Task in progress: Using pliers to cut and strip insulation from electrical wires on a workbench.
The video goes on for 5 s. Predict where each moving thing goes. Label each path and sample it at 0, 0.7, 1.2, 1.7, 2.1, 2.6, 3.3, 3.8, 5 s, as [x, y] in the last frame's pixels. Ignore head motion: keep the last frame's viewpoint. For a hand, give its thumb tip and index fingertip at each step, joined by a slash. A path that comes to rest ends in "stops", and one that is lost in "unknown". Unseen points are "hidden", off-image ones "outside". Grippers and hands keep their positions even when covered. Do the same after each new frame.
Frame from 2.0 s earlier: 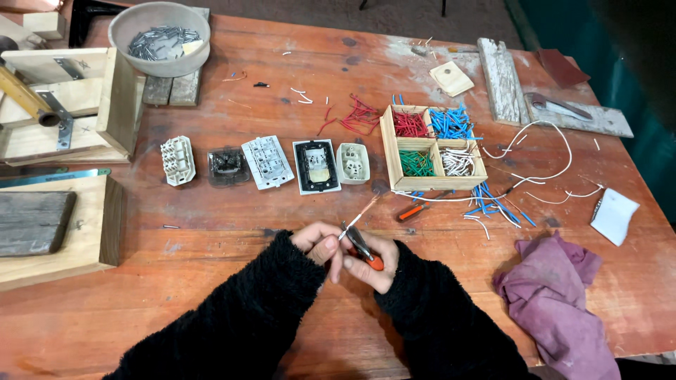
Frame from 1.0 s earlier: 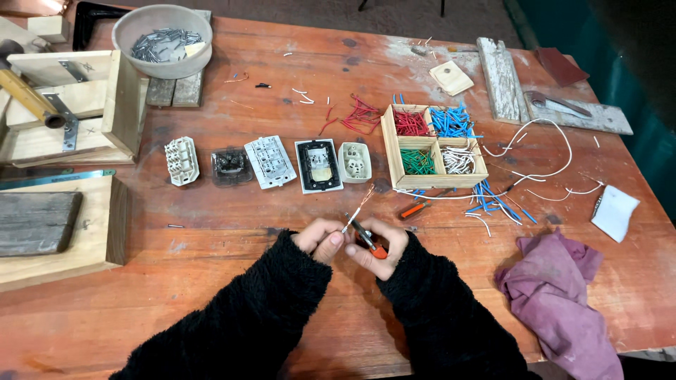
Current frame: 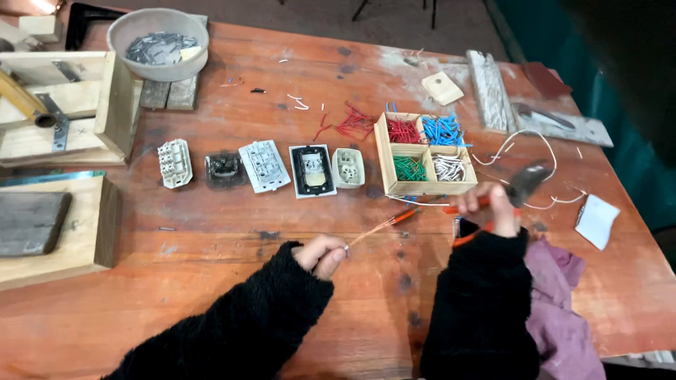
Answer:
orange-handled cutting pliers: [501, 198] [490, 223] [505, 218] [476, 253] [484, 261] stops
short white wire with bare copper end: [356, 240] [339, 212] [327, 216] [324, 222] [322, 226] [325, 232] [327, 237] stops
left hand: [343, 241]/[350, 241] [326, 227]/[335, 227] [324, 224]/[328, 221] [326, 228]/[329, 215] [335, 233]/[337, 225] [320, 211]/[319, 216] [327, 219]/[324, 225] [330, 223]/[328, 226] [322, 219]/[323, 222]
right hand: [494, 184]/[470, 194] [478, 214]/[473, 214] [510, 199]/[518, 181] [461, 260]/[472, 229] [350, 248]/[336, 240] [334, 247]/[330, 250] stops

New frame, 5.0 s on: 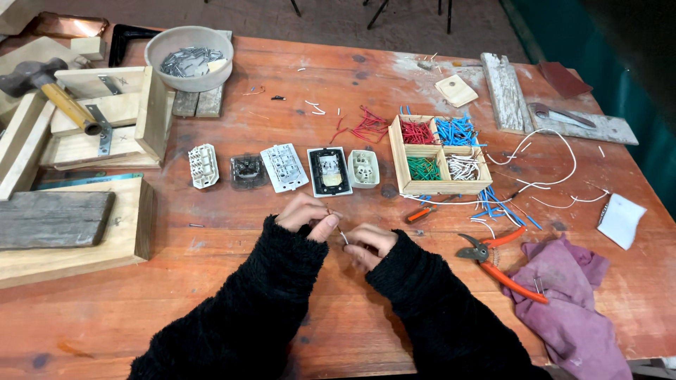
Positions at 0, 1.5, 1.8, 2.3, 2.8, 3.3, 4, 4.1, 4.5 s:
left hand: [336, 213]/[336, 216] [330, 210]/[335, 210] [325, 208]/[331, 208] [321, 207]/[329, 201] [317, 209]/[327, 187] [343, 216]/[342, 212] [340, 217]/[337, 224] [340, 218]/[337, 225] [348, 222]/[345, 230]
right hand: [346, 242]/[346, 242] [348, 252]/[333, 247] [341, 253]/[336, 254] [342, 258]/[352, 249] [349, 248]/[347, 250] [345, 246]/[343, 261] [340, 252]/[341, 254] [341, 254]/[343, 257] [335, 268]/[346, 262]

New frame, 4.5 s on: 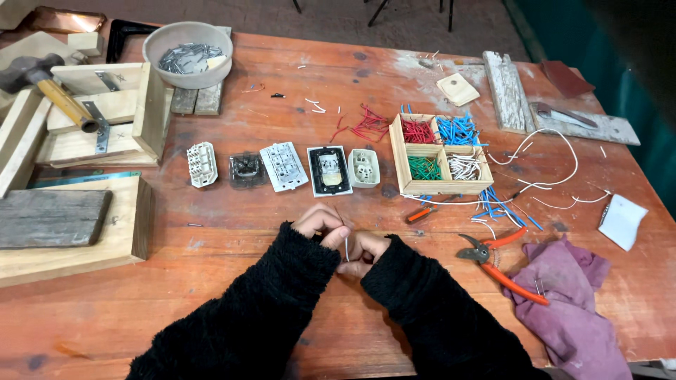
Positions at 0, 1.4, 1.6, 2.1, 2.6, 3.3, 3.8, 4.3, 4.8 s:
orange-handled cutting pliers: [493, 256] [493, 256] [493, 256] [493, 256] [493, 256] [498, 260] [413, 241] [373, 245] [373, 246]
short white wire with bare copper end: [345, 236] [352, 230] [355, 221] [340, 201] [342, 205] [357, 214] [355, 211] [349, 212] [363, 223]
left hand: [349, 223]/[346, 231] [338, 215]/[343, 198] [358, 228]/[358, 223] [338, 212]/[338, 209] [337, 215]/[343, 208] [349, 223]/[358, 223] [345, 220]/[349, 218] [343, 217]/[347, 212] [352, 227]/[355, 225]
right hand: [335, 268]/[346, 262] [343, 253]/[347, 253] [348, 243]/[352, 244] unknown

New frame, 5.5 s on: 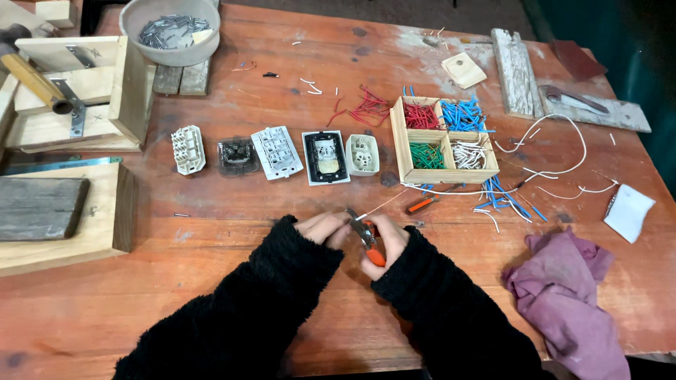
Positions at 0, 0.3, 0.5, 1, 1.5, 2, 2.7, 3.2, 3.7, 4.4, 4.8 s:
left hand: [352, 225]/[355, 220] [353, 224]/[352, 217] [350, 222]/[352, 220] [350, 228]/[356, 221] [345, 226]/[353, 223] [344, 227]/[353, 223] [351, 220]/[355, 215] [347, 224]/[354, 230] [346, 226]/[355, 236] [344, 227]/[354, 231] [346, 227]/[358, 230]
right hand: [361, 252]/[362, 223] [366, 253]/[365, 224] [363, 248]/[365, 223] [360, 254]/[364, 227] [359, 252]/[366, 226] [360, 249]/[366, 227] [355, 247]/[367, 225] [357, 251]/[366, 228] [362, 253]/[368, 230] [353, 259]/[353, 242] [359, 269]/[353, 252]

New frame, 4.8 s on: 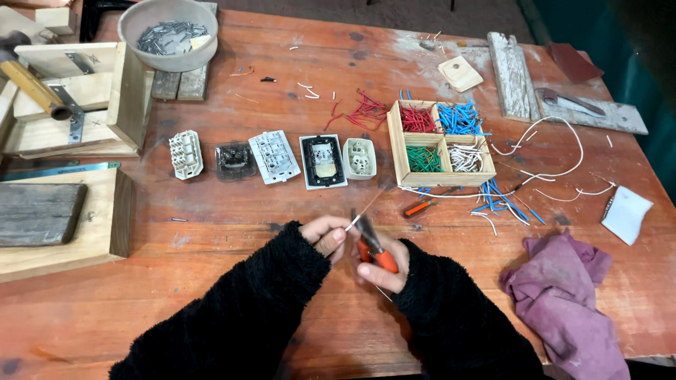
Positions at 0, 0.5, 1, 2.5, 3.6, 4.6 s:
orange-handled cutting pliers: [373, 247] [368, 244] [367, 247] [614, 217] [520, 224] [520, 224]
short white wire with bare copper end: [354, 222] [352, 223] [352, 221] [355, 217] [325, 219] [333, 226]
left hand: [343, 229]/[356, 232] [346, 232]/[348, 233] [342, 228]/[347, 238] [340, 233]/[342, 245] [329, 206]/[338, 207] [335, 211]/[341, 209]
right hand: [357, 272]/[351, 255] [353, 259]/[363, 229] [354, 262]/[360, 234] [620, 185]/[601, 176] [393, 219]/[395, 198] [333, 249]/[336, 250]

